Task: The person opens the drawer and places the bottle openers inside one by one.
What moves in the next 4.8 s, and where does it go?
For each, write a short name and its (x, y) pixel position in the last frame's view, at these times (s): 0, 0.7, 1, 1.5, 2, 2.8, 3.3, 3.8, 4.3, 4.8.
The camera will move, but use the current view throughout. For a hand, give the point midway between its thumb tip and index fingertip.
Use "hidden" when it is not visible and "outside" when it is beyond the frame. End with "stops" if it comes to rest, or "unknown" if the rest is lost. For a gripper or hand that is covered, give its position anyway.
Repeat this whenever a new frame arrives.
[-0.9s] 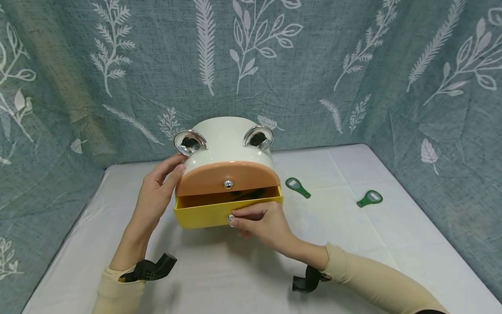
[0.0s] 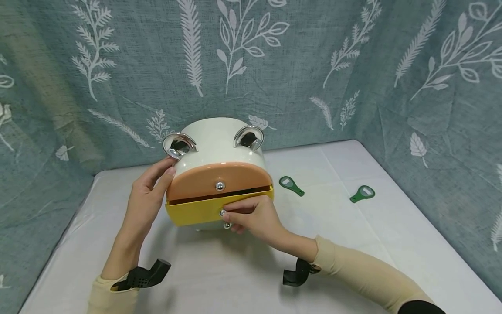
right hand: (214, 212) (219, 209) (227, 216) (224, 224) (223, 223) (215, 224) stops

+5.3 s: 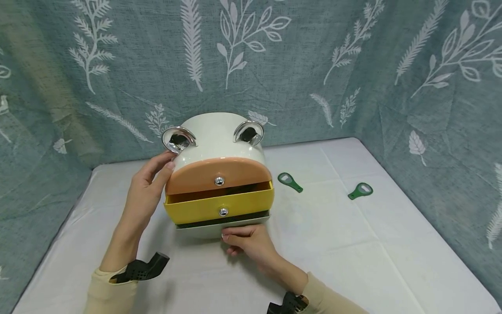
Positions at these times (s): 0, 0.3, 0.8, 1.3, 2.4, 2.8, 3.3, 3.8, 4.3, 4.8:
right hand: (214, 233) (214, 237) (215, 241) (216, 245) (216, 248) (216, 231) (210, 210) (210, 202) (227, 201) (284, 171)

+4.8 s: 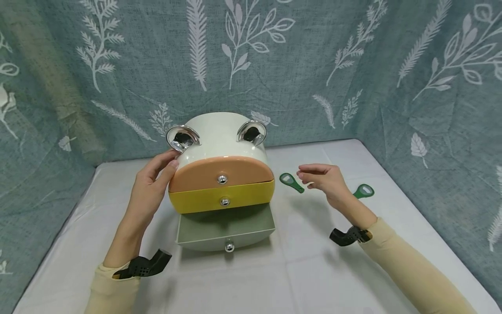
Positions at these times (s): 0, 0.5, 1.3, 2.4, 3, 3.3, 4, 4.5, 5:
green bottle opener: (291, 182) (291, 182) (290, 182) (288, 185) (293, 176) (294, 188) (263, 210) (225, 223) (225, 223)
right hand: (286, 171) (289, 177) (286, 184) (284, 188) (288, 182) (291, 195) (265, 213) (266, 207) (311, 186)

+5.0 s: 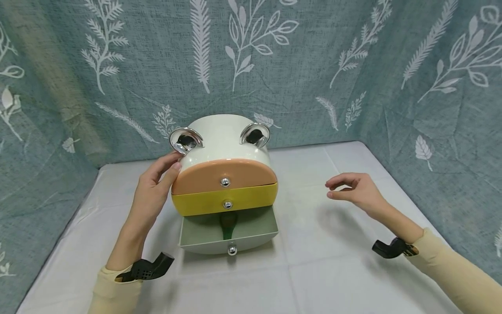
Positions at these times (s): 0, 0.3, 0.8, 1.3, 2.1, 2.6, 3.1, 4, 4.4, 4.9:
green bottle opener: (366, 196) (366, 196) (366, 196) (366, 196) (363, 198) (360, 199) (351, 201) (300, 204) (267, 210) (253, 214)
right hand: (315, 189) (336, 183) (349, 182) (355, 188) (352, 193) (350, 197) (339, 194) (293, 198) (263, 207) (250, 211)

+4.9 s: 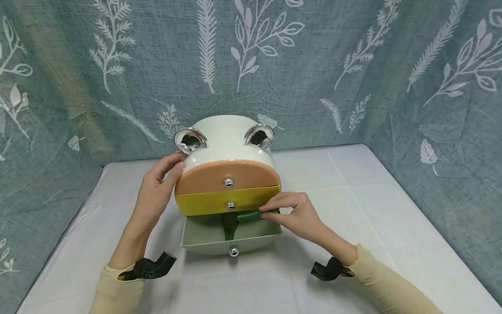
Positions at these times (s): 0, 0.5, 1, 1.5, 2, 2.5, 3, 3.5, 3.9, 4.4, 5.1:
pale green drawer: (231, 234) (231, 234) (231, 234) (231, 234) (231, 234) (230, 233) (229, 230) (230, 223) (230, 221) stops
green bottle opener: (257, 215) (234, 234) (234, 234) (234, 234) (234, 234) (234, 234) (234, 234) hidden hidden hidden hidden
right hand: (253, 212) (253, 213) (245, 233) (237, 243) (229, 249) (225, 249) (223, 241) (224, 228) (224, 224) (225, 220) (226, 219)

